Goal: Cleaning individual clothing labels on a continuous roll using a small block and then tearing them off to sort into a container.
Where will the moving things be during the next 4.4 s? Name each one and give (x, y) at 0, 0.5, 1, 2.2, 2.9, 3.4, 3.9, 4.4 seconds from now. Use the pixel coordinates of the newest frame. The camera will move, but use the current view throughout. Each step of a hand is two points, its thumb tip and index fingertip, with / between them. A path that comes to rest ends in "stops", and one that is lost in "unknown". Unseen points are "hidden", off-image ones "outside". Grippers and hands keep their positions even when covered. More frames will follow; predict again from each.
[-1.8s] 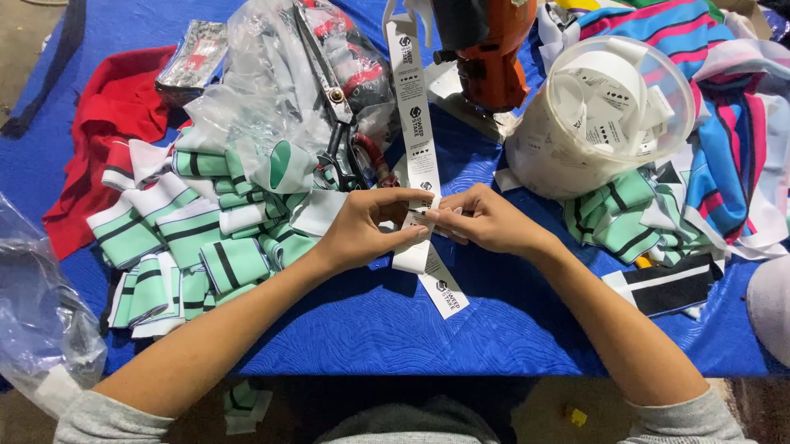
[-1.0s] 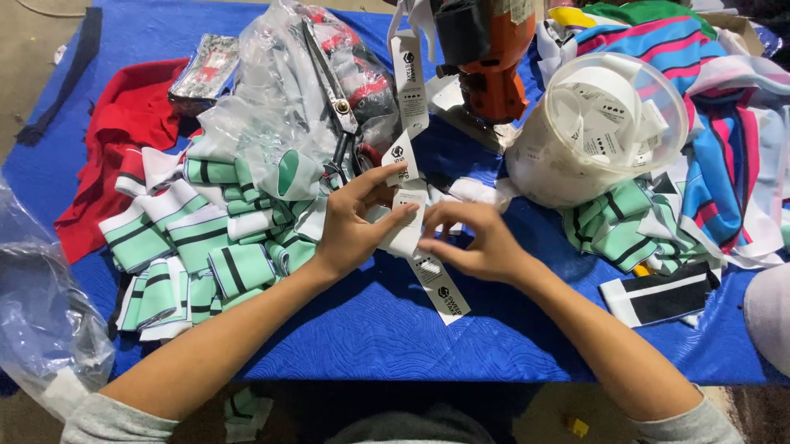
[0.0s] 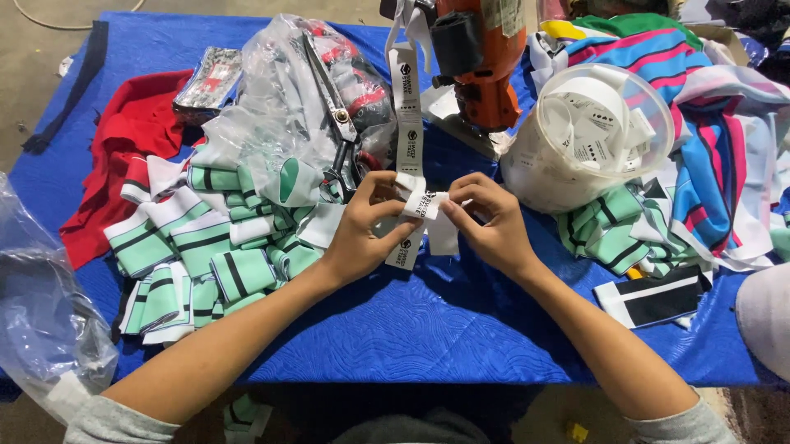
long white printed label strip: (411, 166) (416, 164) (417, 164) (413, 141) (413, 147) (413, 154) (418, 170) (416, 172)
short white label piece: hidden hidden hidden (416, 200) (574, 122) (562, 116) (571, 115) (587, 111)
left hand: (421, 221)/(417, 214) (414, 210)/(420, 201) (403, 201)/(407, 193) (420, 224)/(390, 166) (424, 240)/(437, 219) (420, 225)/(423, 222) (439, 294)/(445, 285) (431, 248)/(426, 237)
right hand: (442, 203)/(439, 201) (422, 231)/(418, 204) (417, 234)/(412, 214) (426, 222)/(422, 206) (601, 129)/(592, 114) (576, 127)/(582, 116) (576, 116)/(598, 106) (541, 136)/(559, 144)

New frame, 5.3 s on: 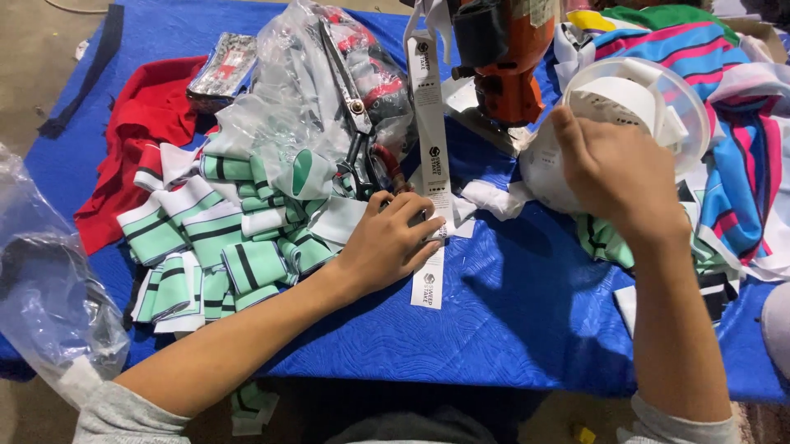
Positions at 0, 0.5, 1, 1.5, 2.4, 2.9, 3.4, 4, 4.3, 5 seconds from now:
long white printed label strip: (434, 170) (435, 163) (440, 165) (444, 162) (440, 160) (450, 156) (422, 160) (427, 162) (416, 167) (441, 152)
thread snips wrapped in white cloth: (489, 199) (489, 199) (489, 199) hidden hidden hidden hidden hidden (466, 211) (478, 195)
short white label piece: (611, 109) (608, 118) (605, 128) stops
left hand: (438, 245)/(439, 224) (453, 262)/(446, 232) (440, 242)/(433, 215) (439, 227)/(443, 183) (440, 239)/(438, 174) (442, 239)/(438, 180) (420, 197)/(416, 169) (416, 200)/(422, 167) (412, 188)/(410, 157) (432, 211)/(414, 154)
right hand: (556, 111)/(569, 168) (577, 78)/(585, 140) (468, 184)/(503, 230) (436, 202)/(454, 215) (462, 183)/(477, 187) (473, 170)/(487, 173) (454, 199)/(463, 189) (489, 162)/(486, 163) (427, 227)/(432, 210) (441, 200)/(444, 205)

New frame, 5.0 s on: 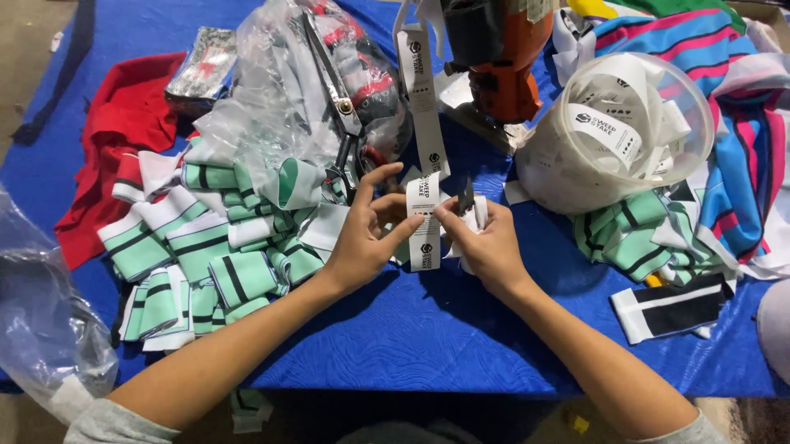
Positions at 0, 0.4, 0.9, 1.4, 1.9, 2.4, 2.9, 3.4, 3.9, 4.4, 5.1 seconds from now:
thread snips wrapped in white cloth: (470, 212) (466, 206) (466, 211) (463, 212) (468, 215) (468, 212) (469, 209) (466, 209) (461, 213) (483, 223) (484, 236)
left hand: (423, 224)/(404, 164) (419, 220)/(417, 211) (422, 217)/(421, 198) (424, 216)/(427, 200) (427, 223)/(431, 202) (425, 224)/(429, 201) (425, 221)/(426, 196) (426, 223)/(430, 201) (423, 218)/(423, 193) (421, 220)/(426, 201) (421, 231)/(430, 199)
right hand: (432, 209)/(436, 214) (430, 209)/(436, 213) (431, 216)/(437, 220) (430, 222)/(438, 227) (433, 221)/(440, 226) (431, 217)/(436, 225) (433, 217)/(438, 221) (433, 217)/(438, 222) (431, 225)/(435, 223) (485, 196)/(478, 246) (471, 229)/(447, 229)

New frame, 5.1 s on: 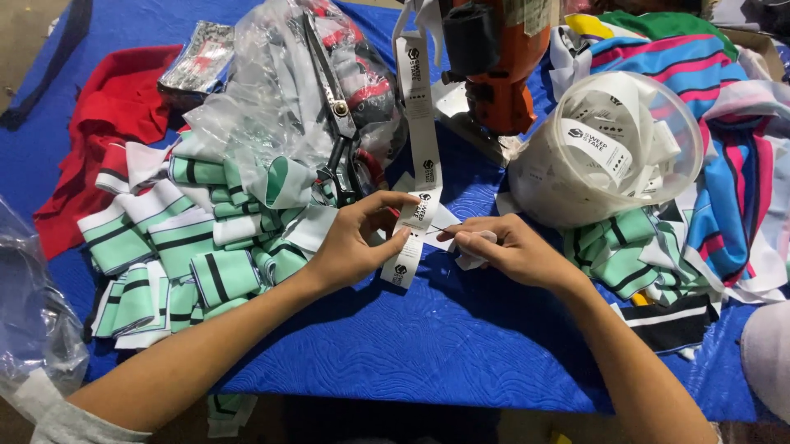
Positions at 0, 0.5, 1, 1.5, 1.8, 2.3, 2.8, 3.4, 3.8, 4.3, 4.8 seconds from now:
thread snips wrapped in white cloth: (472, 243) (466, 250) (463, 253) stops
left hand: (409, 235)/(419, 202) (421, 248)/(432, 216) (424, 254)/(433, 219) stops
right hand: (459, 235)/(435, 234) (441, 242)/(449, 275) (436, 246)/(458, 282) (438, 248)/(459, 284) (440, 246)/(462, 284) (440, 248)/(461, 284) stops

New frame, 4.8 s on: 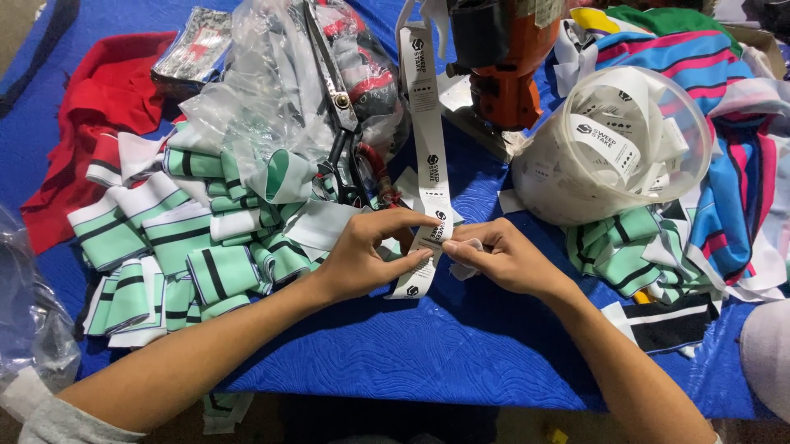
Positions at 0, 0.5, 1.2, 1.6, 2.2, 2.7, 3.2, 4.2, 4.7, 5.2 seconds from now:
long white printed label strip: (432, 175) (432, 176) (433, 175) (432, 175) (431, 175) (421, 141) (433, 155) (432, 183) (431, 172) (428, 178)
thread snips wrapped in white cloth: (464, 252) (464, 252) (460, 251) (459, 251) (460, 250) (469, 218) (476, 225) (474, 220) (493, 216) (475, 251)
short white label piece: hidden hidden hidden hidden hidden hidden (609, 141) (611, 105) stops
left hand: (428, 251)/(440, 220) (429, 251)/(442, 222) (429, 253)/(442, 222) (429, 253)/(442, 222) (429, 253)/(442, 223) (404, 213)/(398, 172) (428, 248)/(434, 234) (434, 270)/(446, 237) (416, 230)/(436, 223) (411, 225)/(395, 174)
right hand: (441, 246)/(460, 280) (437, 245)/(463, 280) (434, 246)/(460, 282) (433, 246)/(462, 283) (430, 247)/(458, 285) (454, 218)/(458, 207) (620, 196)/(619, 137) (465, 231)/(469, 194) (493, 212)/(476, 210) (436, 261)/(435, 267)

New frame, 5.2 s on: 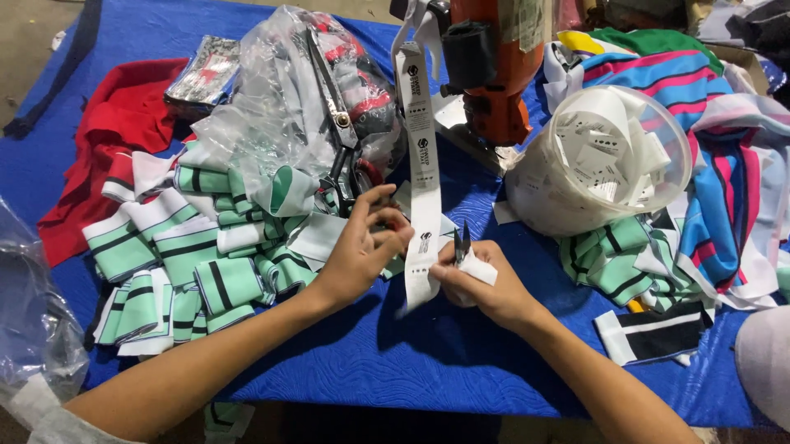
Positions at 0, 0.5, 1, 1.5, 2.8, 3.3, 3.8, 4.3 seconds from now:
long white printed label strip: (425, 191) (419, 205) (410, 208) (416, 204) (413, 208) stops
thread snips wrapped in white cloth: (470, 260) (489, 240) (462, 277) (477, 243) (467, 280) (463, 249) (463, 248) (453, 241)
left hand: (409, 236)/(393, 188) (420, 248)/(418, 210) (407, 226)/(399, 188) (417, 240)/(400, 189) (409, 239)/(404, 198) (412, 248)/(419, 220) (407, 245)/(420, 213) (412, 245)/(415, 203)
right hand: (433, 271)/(432, 276) (457, 240)/(446, 241) (420, 305)/(418, 300) (445, 254)/(437, 239) (423, 304)/(425, 301) (463, 226)/(440, 265) (444, 235)/(446, 266) (438, 232)/(458, 263)

